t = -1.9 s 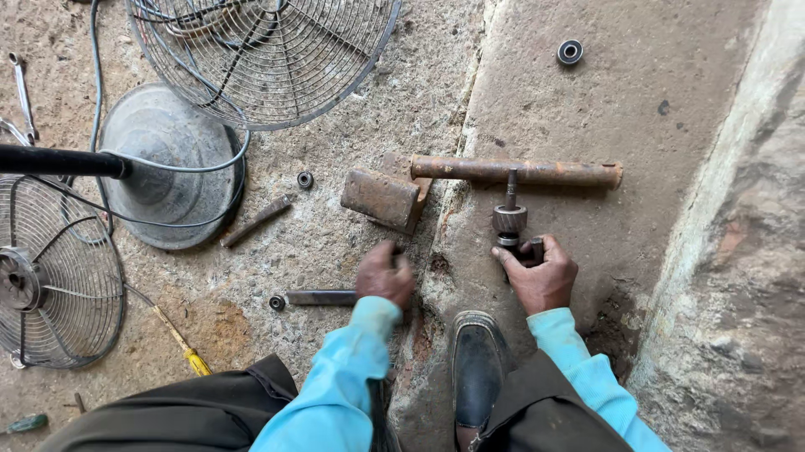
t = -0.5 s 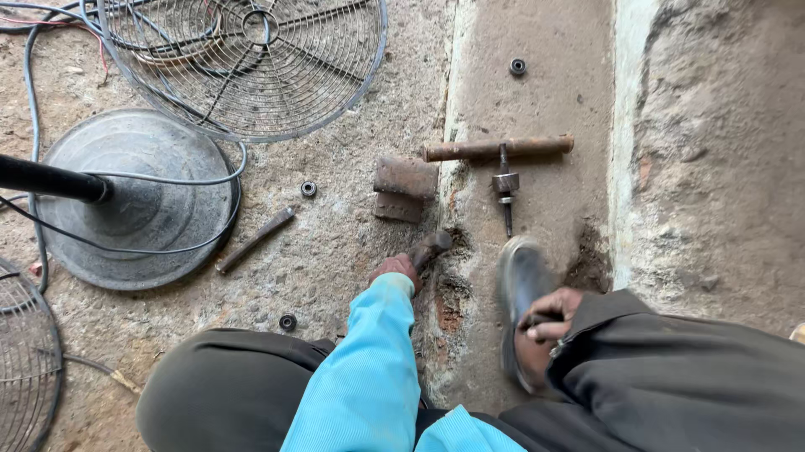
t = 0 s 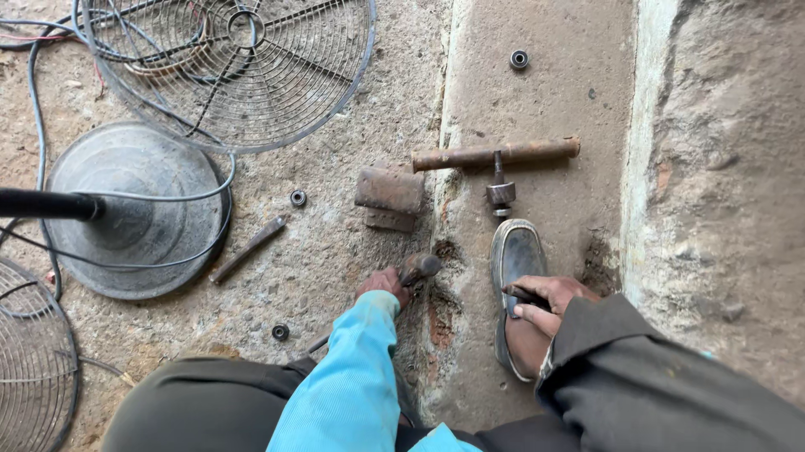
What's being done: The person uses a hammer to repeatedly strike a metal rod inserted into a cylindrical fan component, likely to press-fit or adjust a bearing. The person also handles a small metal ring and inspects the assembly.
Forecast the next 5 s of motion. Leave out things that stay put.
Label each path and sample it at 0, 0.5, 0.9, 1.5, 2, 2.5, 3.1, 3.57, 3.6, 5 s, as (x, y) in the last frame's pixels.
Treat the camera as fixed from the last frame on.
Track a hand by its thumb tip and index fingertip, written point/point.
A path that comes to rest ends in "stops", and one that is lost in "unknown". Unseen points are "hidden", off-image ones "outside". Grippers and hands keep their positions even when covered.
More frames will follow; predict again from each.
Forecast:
hammer with metal handle: (413, 272) (409, 278) (419, 268) (448, 219) (443, 224) (404, 274) (402, 287) (440, 254) (443, 252) (476, 165)
dark metal punch rod: (526, 296) (577, 181) (561, 160) (539, 152) (563, 159) (527, 189) (524, 189) (560, 168) (555, 166) (531, 145)
fan rotor with shaft: (501, 193) (501, 193) (501, 193) (501, 193) (501, 193) (503, 190) (504, 182) (516, 169) stops
left hand: (408, 285)/(393, 279) (406, 293)/(398, 285) (416, 285)/(405, 285) (457, 240)/(447, 254) (440, 246)/(433, 255) (389, 293)/(390, 284) (385, 292)/(387, 289) (428, 284)/(431, 284) (437, 280)/(438, 284) (488, 199)/(477, 198)
right hand: (517, 312)/(505, 285) (607, 153)/(590, 155) (579, 142)/(573, 142) (534, 156)/(533, 144) (556, 154)/(552, 149) (496, 207)/(521, 178) (495, 202)/(510, 178) (550, 152)/(545, 142) (552, 149)/(546, 139) (515, 155)/(518, 140)

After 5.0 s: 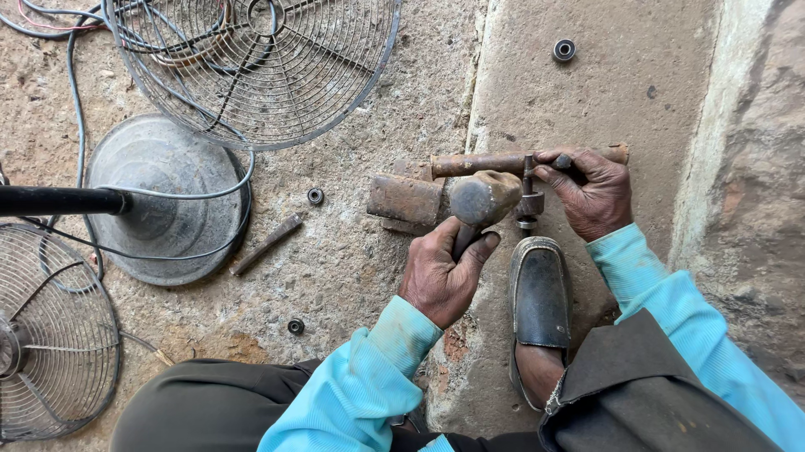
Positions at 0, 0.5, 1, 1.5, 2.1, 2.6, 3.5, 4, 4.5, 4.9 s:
hammer with metal handle: (475, 207) (505, 198) (576, 199) (542, 198) (574, 202) (428, 289) (371, 286) (371, 286) (371, 286) (352, 293)
dark metal punch rod: (557, 163) (557, 172) hidden hidden hidden (573, 202) (555, 180) (556, 180) (556, 182) (588, 168)
left hand: (493, 237)/(483, 231) (516, 232)/(505, 222) (558, 222)/(523, 223) (534, 228)/(526, 227) (564, 216)/(543, 223) (413, 305)/(408, 297) (494, 259)/(483, 245) (531, 227)/(508, 207) (454, 262)/(452, 258) (392, 292)/(393, 274)
right hand: (536, 173)/(542, 157) (537, 178)/(537, 159) (538, 195)/(538, 179) (544, 182)/(553, 160) (548, 191)/(542, 176) (543, 193)/(560, 192) (518, 187)/(537, 186) (531, 183)/(541, 182) (531, 187)/(541, 186) (569, 174)/(573, 170)

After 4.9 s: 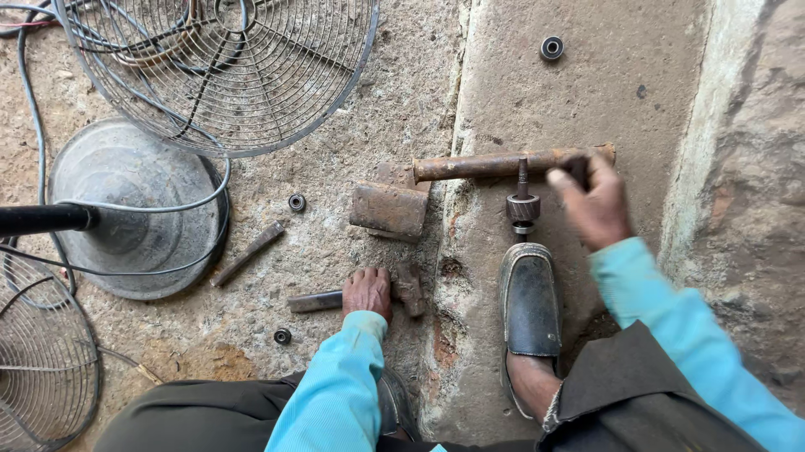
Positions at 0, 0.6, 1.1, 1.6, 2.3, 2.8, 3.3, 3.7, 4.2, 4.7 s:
hammer with metal handle: (337, 299) (445, 258) (444, 257) (445, 256) (557, 285) (462, 231) (433, 278) (427, 280) (454, 211) (454, 211)
dark metal punch rod: (577, 169) (558, 154) (548, 161) (547, 158) (569, 164) (585, 168) (594, 88) (573, 11) (585, 46) (633, 155)
long rusty metal pipe: (513, 163) (513, 163) (513, 163) (513, 163) (513, 163) (513, 163) (513, 163) outside outside (563, 100)
left hand: (379, 295)/(380, 276) (446, 280)/(448, 283) (452, 273)/(442, 273) (453, 273)/(444, 273) (512, 287)/(524, 251) (461, 245)/(462, 250) (416, 300)/(409, 287) (415, 294)/(409, 290) (415, 30)/outside (450, 121)/(462, 111)
right hand: (558, 176)/(563, 172) (547, 159)/(553, 149) (528, 171)/(537, 154) (528, 169)/(537, 152) (525, 174)/(528, 164) (567, 174)/(576, 161) (573, 98)/(590, 53) (572, 37)/(564, 0) (573, 54)/(574, 20) (601, 167)/(615, 146)

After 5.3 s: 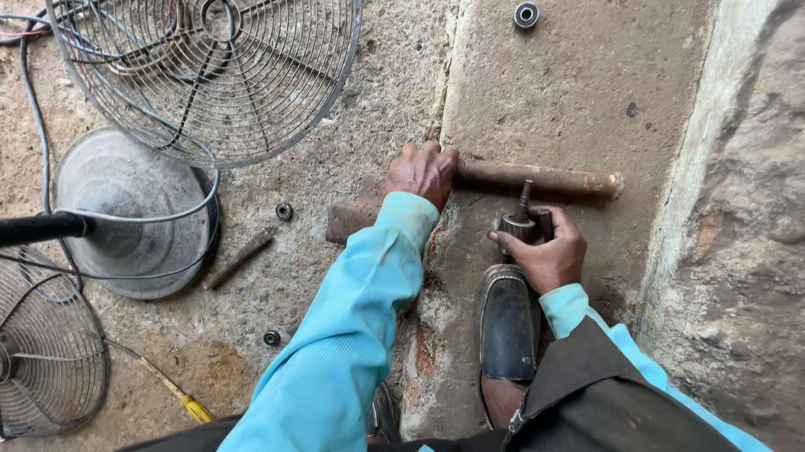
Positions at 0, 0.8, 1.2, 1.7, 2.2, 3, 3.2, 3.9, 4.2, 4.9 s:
hammer with metal handle: hidden hidden (360, 306) (366, 308) (370, 307) (411, 301) (421, 309) (470, 359) (405, 331) outside
dark metal punch rod: (546, 225) (533, 228) (541, 236) (585, 271) (548, 208) (537, 210) (539, 214) (550, 210) (555, 208) hidden
fan rotor with shaft: (516, 227) (511, 226) (508, 234) (501, 252) stops
long rusty metal pipe: (528, 177) (502, 168) (441, 287) stops
left hand: (440, 173)/(441, 162) (431, 177)/(438, 167) (367, 335)/(354, 305) (365, 315)/(357, 294) (398, 309)/(401, 303) (444, 290)/(440, 271) (455, 294)/(450, 274) (474, 311)/(459, 297) (435, 304)/(420, 296) (476, 365)/(461, 335)
right hand: (496, 233)/(529, 216) (511, 233)/(518, 211) (508, 242)/(528, 219) (597, 246)/(590, 239) (536, 213)/(542, 196) (524, 219)/(524, 198) (526, 219)/(523, 198) (503, 256)/(503, 223) (541, 220)/(537, 201) (519, 229)/(519, 203)

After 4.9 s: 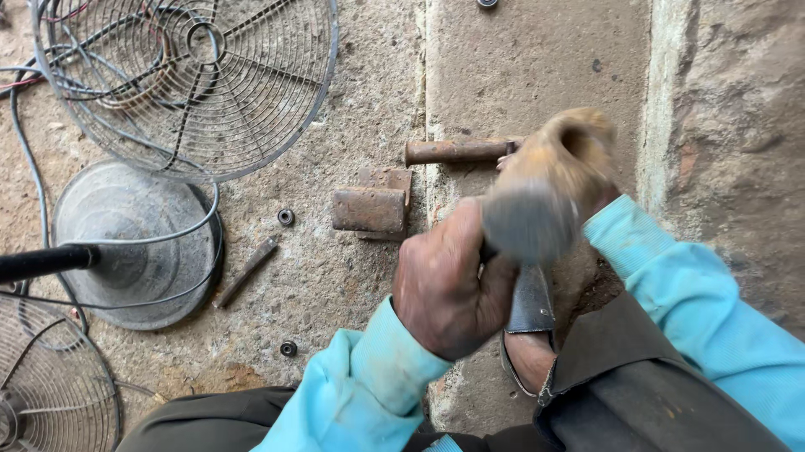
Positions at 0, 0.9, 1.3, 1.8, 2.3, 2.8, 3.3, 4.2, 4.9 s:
hammer with metal handle: (538, 201) (477, 196) (501, 226) (410, 291) (415, 288) (415, 288) (415, 288) hidden (399, 301)
dark metal punch rod: hidden hidden hidden (596, 198) (579, 180) (557, 182) (552, 190) (554, 179) (555, 179)
fan rotor with shaft: (510, 197) (510, 197) (510, 197) (510, 197) (532, 198) (522, 195) (523, 190) (520, 194) (518, 196)
long rusty metal pipe: (484, 151) (484, 151) (484, 151) (484, 151) (515, 88) (517, 133) (513, 143) (500, 153) (500, 153)
left hand: (521, 246)/(502, 222) (487, 240)/(481, 206) (488, 246)/(473, 241) (393, 303)/(388, 301) (432, 118)/(451, 78) (424, 161)/(435, 142) (424, 167)/(437, 149) (443, 248)/(439, 248) (380, 322)/(380, 327)
right hand: (523, 175)/(518, 154) (522, 172)/(519, 159) (517, 200)/(509, 187) (578, 161)/(583, 166) (546, 176)/(554, 175) (528, 187)/(534, 178) (520, 198)/(528, 176) (528, 175)/(533, 178) (529, 175)/(535, 168)

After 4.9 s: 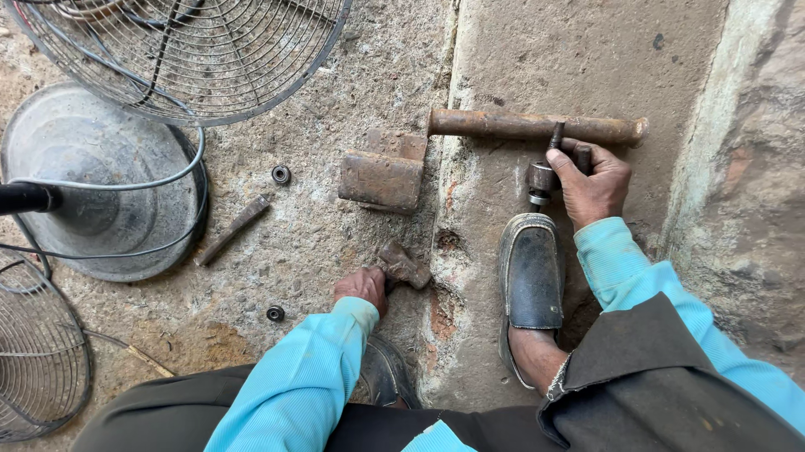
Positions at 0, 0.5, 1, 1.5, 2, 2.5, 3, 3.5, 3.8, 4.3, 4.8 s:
hammer with metal handle: (392, 270) (388, 267) (456, 249) (474, 242) (470, 236) (469, 235) (467, 232) (753, 220) (623, 159) (591, 170) (733, 192)
dark metal punch rod: (582, 159) (607, 140) (609, 159) (622, 143) (598, 138) (590, 137) (584, 142) (577, 149) (620, 148) (601, 150) (597, 151)
fan rotor with shaft: (543, 177) (569, 182) stops
left hand: (370, 289)/(369, 294) (373, 290)/(366, 276) (460, 271)/(444, 282) (474, 260)/(453, 257) (471, 255)/(452, 253) (471, 255)/(454, 253) (471, 251)/(456, 248) (639, 235)/(600, 216) (567, 197)/(552, 192) (550, 207)/(536, 204) (644, 230)/(605, 219)
right hand: (554, 153)/(562, 145) (591, 149)/(590, 135) (599, 160)/(608, 144) (629, 145)/(637, 130) (591, 148)/(600, 124) (584, 146)/(590, 121) (573, 151)/(576, 128) (566, 159)/(566, 140) (590, 145)/(590, 128) (579, 153)/(581, 130) (595, 142)/(603, 110)

